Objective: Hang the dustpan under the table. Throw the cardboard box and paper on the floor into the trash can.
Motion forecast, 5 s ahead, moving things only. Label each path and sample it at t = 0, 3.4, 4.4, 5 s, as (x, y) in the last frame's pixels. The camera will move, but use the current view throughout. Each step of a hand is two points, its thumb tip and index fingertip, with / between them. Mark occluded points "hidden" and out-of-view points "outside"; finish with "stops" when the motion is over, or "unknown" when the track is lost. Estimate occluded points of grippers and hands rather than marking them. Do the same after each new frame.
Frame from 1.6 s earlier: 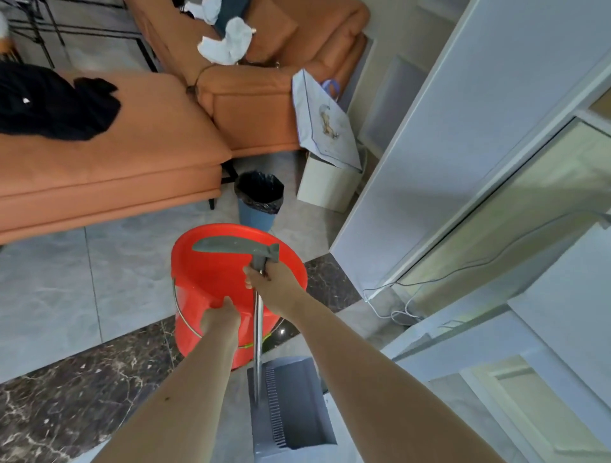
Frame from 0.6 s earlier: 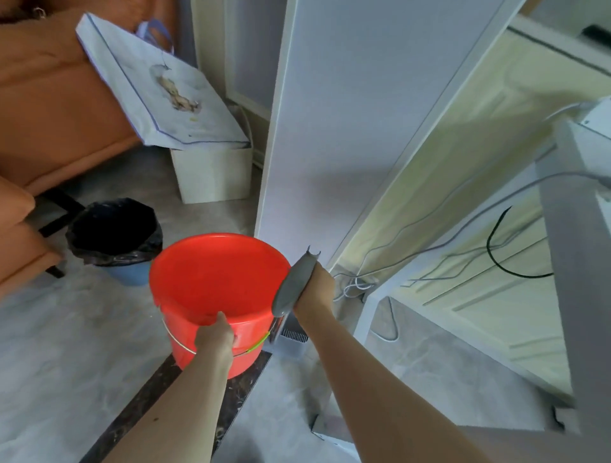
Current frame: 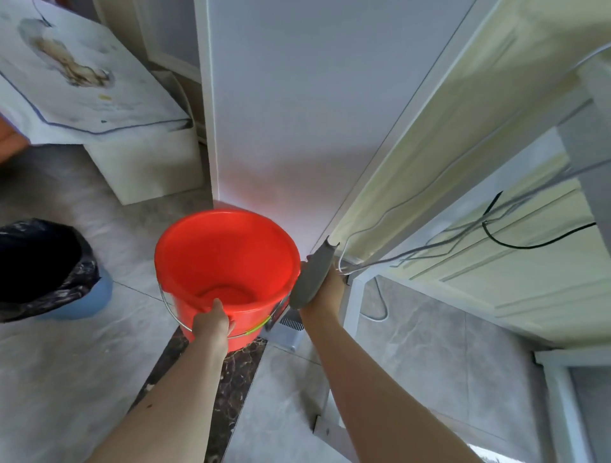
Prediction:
red plastic bucket: (227, 270) (222, 433) hidden hidden
gray long-handled dustpan: (287, 328) (288, 442) hidden hidden
left hand: (216, 300)/(215, 307) outside unknown
right hand: (317, 263)/(316, 269) outside unknown

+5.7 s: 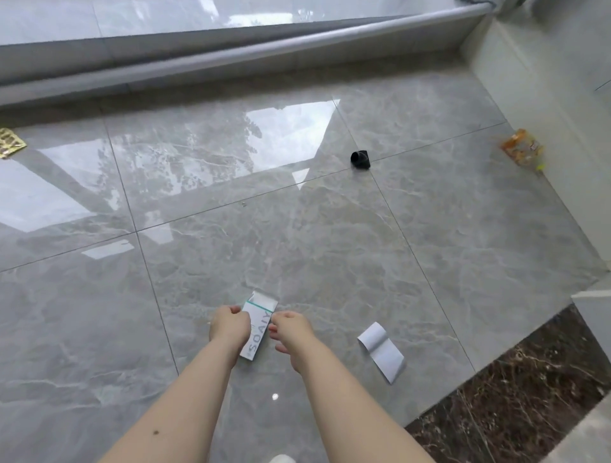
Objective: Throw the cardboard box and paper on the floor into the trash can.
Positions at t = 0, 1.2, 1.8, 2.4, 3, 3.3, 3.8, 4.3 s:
white and teal cardboard box: (257, 325) (248, 317) (242, 290) (385, 347) (417, 383) (402, 375) (389, 365) (399, 355)
curled white paper: (381, 350) (381, 350) (381, 350) (381, 350) (381, 350) (381, 350) (376, 336) (388, 327)
left hand: (241, 318)/(240, 310) (238, 312)/(232, 313) (221, 285)/(218, 286) (369, 339)/(367, 332) (397, 367)/(381, 356) (383, 363)/(370, 353) (374, 344)/(367, 352) (385, 340)/(384, 344)
right hand: (276, 322)/(268, 321) (256, 318)/(250, 311) (246, 289)/(255, 285) (395, 350)/(389, 345) (426, 384)/(432, 388) (411, 373)/(418, 378) (396, 363)/(403, 369) (405, 354)/(412, 358)

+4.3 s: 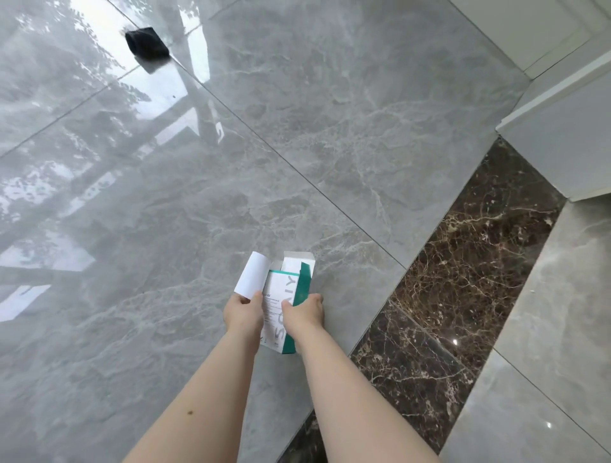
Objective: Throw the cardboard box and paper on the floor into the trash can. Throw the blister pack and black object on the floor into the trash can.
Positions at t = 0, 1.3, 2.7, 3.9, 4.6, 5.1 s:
white and teal cardboard box: (286, 304) outside hidden outside outside outside

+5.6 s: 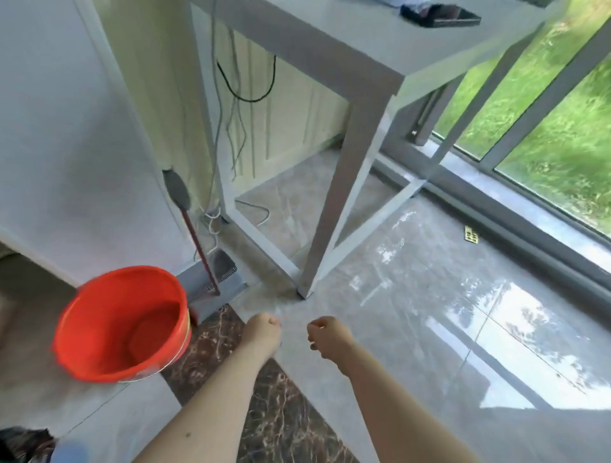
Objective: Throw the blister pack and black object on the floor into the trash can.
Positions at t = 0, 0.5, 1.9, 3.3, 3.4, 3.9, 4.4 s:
left hand: (271, 322)/(276, 331) (428, 312)/(441, 321) (544, 191)/(550, 195) (503, 200)/(500, 203) (498, 206)/(494, 208) (481, 224)/(474, 222) (468, 232)/(458, 228)
right hand: (309, 328)/(307, 334) (469, 327)/(468, 323) (583, 203)/(577, 207) (525, 204)/(519, 206) (518, 208)/(513, 210) (496, 226)/(492, 227) (482, 231)/(480, 233)

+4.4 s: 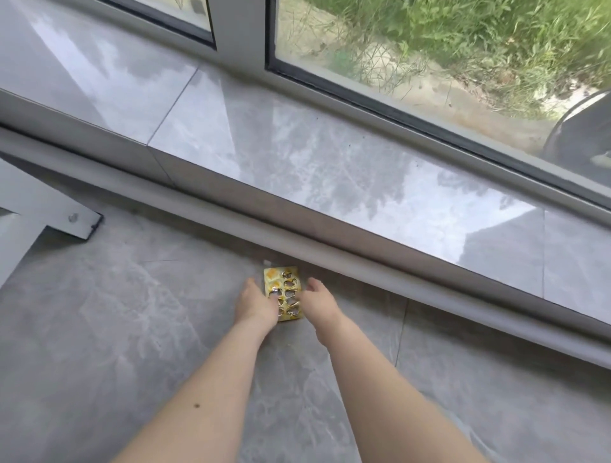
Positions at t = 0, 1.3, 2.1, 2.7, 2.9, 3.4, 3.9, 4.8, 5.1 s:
gold blister pack: (284, 293) (606, 391) hidden hidden hidden outside outside outside outside
left hand: (274, 294)/(252, 279) (607, 394)/(596, 376) unknown
right hand: (298, 296)/(307, 278) outside unknown

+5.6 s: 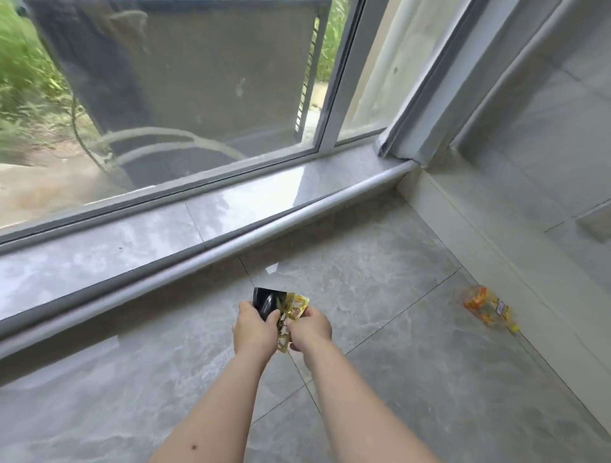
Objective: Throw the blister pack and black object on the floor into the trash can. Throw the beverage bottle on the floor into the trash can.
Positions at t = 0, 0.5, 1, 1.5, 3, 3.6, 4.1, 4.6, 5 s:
gold blister pack: (291, 317) outside hidden hidden hidden hidden hidden hidden hidden
small black plastic object: (268, 303) outside hidden hidden hidden hidden hidden hidden hidden
left hand: (273, 309)/(259, 308) outside unknown
right hand: (288, 322)/(287, 314) outside unknown

